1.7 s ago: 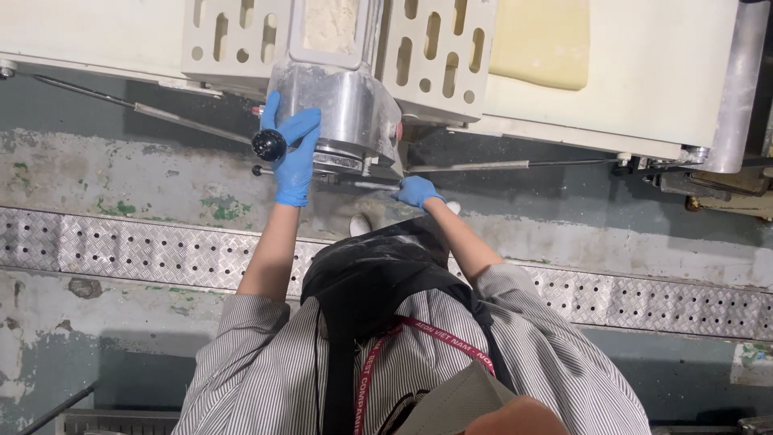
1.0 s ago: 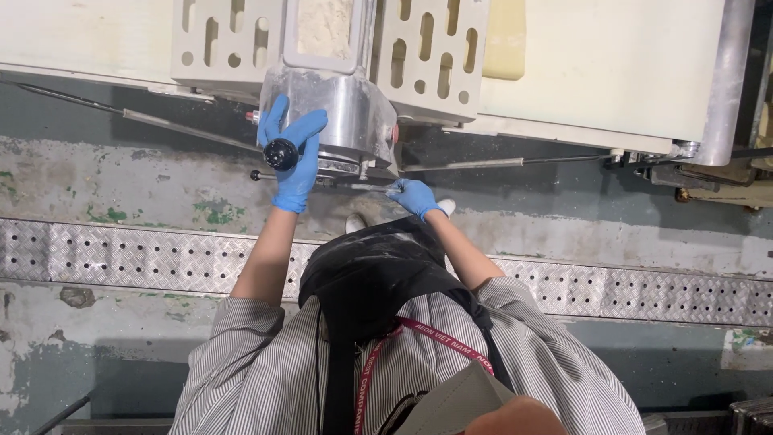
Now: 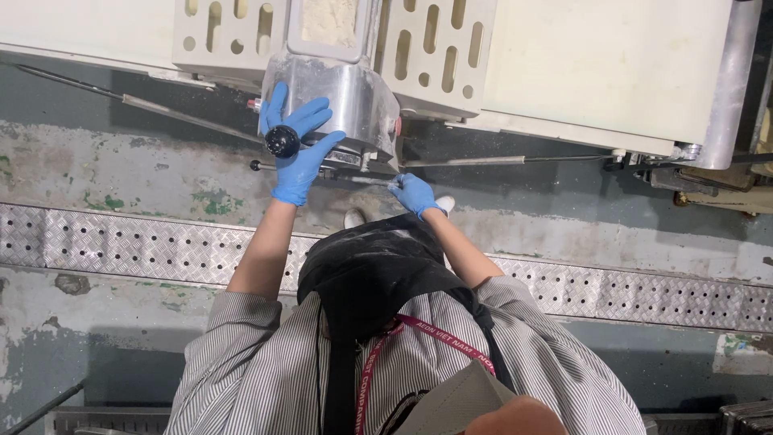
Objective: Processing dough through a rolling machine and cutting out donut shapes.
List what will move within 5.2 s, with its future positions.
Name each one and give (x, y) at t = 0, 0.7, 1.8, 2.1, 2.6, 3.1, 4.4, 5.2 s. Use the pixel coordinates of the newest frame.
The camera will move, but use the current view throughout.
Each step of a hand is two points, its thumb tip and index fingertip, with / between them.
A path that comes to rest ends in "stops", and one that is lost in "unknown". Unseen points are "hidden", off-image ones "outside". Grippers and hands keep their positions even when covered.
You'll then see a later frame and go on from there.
lever with large black ball knob: (283, 141) (295, 143) (296, 146) (297, 146) (302, 145) (324, 148) stops
left hand: (341, 136)/(326, 116) (341, 137)/(324, 105) (342, 142)/(355, 119) (345, 145)/(355, 119) (340, 134)/(354, 122) (358, 143)/(366, 131) stops
right hand: (388, 186)/(394, 183) (377, 209)/(386, 169) (381, 207)/(386, 171) (381, 207)/(386, 171) (381, 198)/(389, 180) (387, 186)/(396, 186) (390, 182)/(395, 182) (388, 199)/(391, 176)

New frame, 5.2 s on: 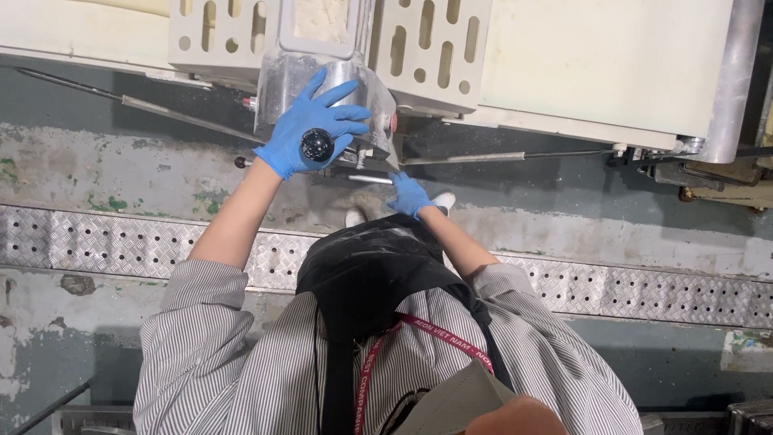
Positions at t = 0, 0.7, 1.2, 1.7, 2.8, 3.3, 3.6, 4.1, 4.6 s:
lever with large black ball knob: (316, 145) (326, 151) (325, 150) (324, 150) (331, 149) stops
left hand: (349, 139)/(362, 132) (361, 158)/(365, 144) (361, 157)/(364, 148) (359, 156)/(363, 148) (360, 144)/(358, 148) (360, 155)/(364, 151) (361, 151)/(364, 150) (358, 148)/(362, 150) (357, 146)/(362, 148)

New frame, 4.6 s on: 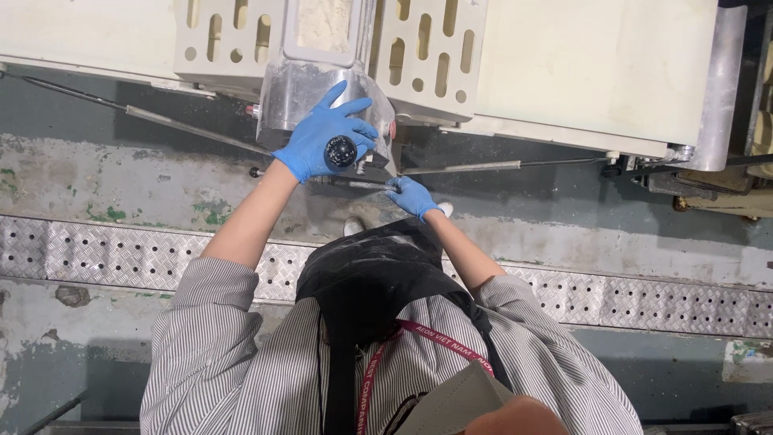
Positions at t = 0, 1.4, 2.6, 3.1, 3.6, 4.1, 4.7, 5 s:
lever with large black ball knob: (341, 151) (346, 154) (345, 150) (346, 153) (346, 153) (358, 157) stops
right hand: (385, 193)/(388, 184) (375, 213)/(381, 175) (377, 208)/(381, 174) (377, 209)/(381, 175) (378, 209)/(381, 176) (382, 195)/(393, 191) (382, 191)/(390, 186) (390, 194)/(389, 185)

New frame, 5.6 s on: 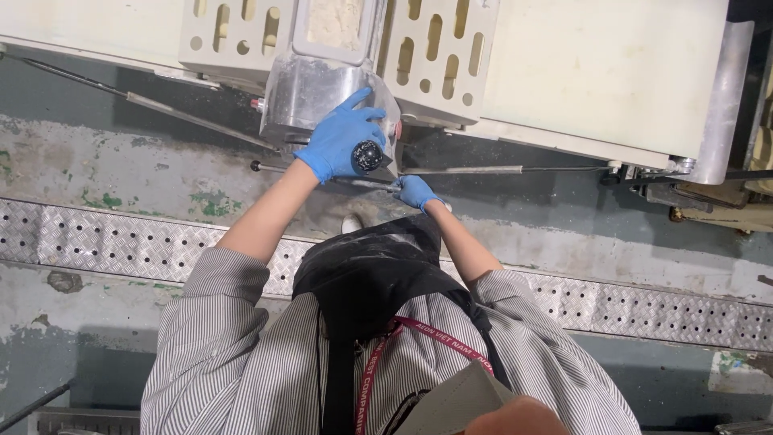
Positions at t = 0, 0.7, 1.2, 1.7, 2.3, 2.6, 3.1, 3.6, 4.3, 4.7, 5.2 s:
right hand: (392, 197)/(392, 189) (391, 193)/(392, 186) (387, 208)/(389, 180) (378, 212)/(384, 175) (378, 211)/(383, 175) (377, 211)/(383, 175) (377, 210)/(382, 175) (377, 210)/(382, 175) (377, 209)/(382, 175) (384, 195)/(395, 191) (381, 192)/(396, 190)

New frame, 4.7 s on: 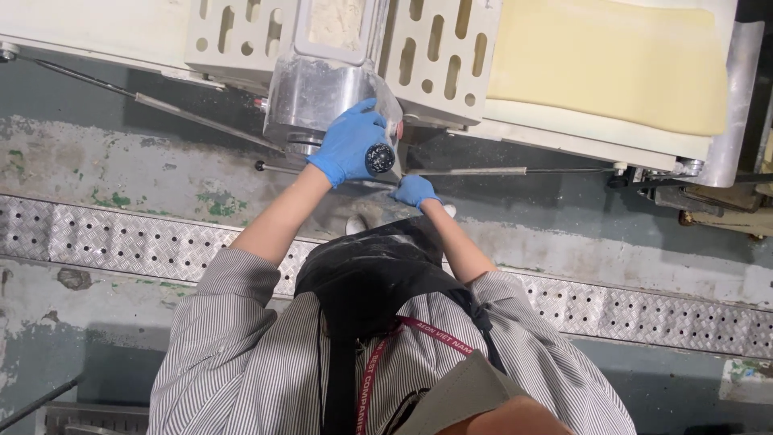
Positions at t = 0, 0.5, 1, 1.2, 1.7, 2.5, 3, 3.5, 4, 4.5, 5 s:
lever with large black ball knob: (379, 158) (384, 160) (388, 155) (387, 153) (388, 154) (387, 154) (388, 156) (389, 160) (389, 167) (399, 165) (402, 163)
left hand: (385, 154)/(381, 147) (383, 155)/(378, 148) (384, 159)/(381, 152) (384, 160)/(381, 153) (385, 159)/(381, 153) (383, 159)/(381, 151) (384, 159)/(381, 154) (383, 160)/(379, 156) (385, 163)/(380, 155) (393, 158)/(388, 155) (377, 180)/(382, 149)
right hand: (388, 196)/(399, 192) (386, 193)/(400, 191) (397, 190)/(397, 184) (399, 191)/(398, 184) (399, 193)/(398, 185) (400, 193)/(399, 184) (400, 194)/(400, 184) (405, 197)/(397, 185) (385, 215)/(391, 179) stops

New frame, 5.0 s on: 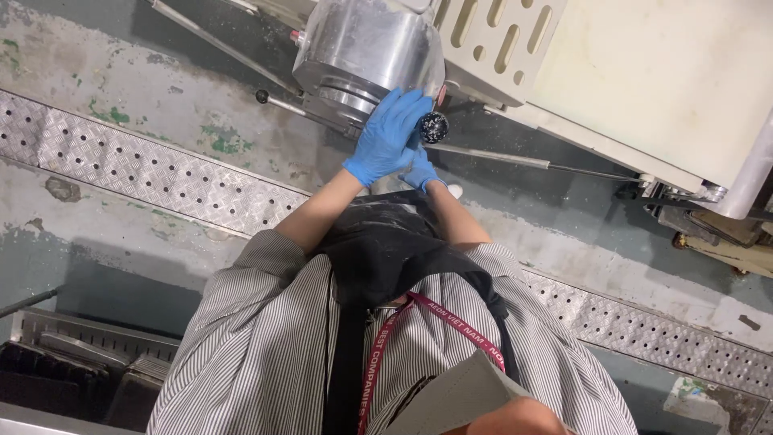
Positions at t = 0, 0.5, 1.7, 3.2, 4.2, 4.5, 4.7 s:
metal control bar with small knobs: (339, 127) (339, 130) (341, 128) (357, 132) stops
left hand: (411, 138)/(425, 105) (351, 121)/(325, 82) (432, 127)/(424, 117) (436, 118)/(424, 112) (446, 114)/(430, 108) (439, 118)/(427, 107) (439, 121)/(425, 113)
right hand: (397, 178)/(409, 141) (396, 177)/(410, 145) (397, 177)/(410, 145) (414, 165)/(422, 159) stops

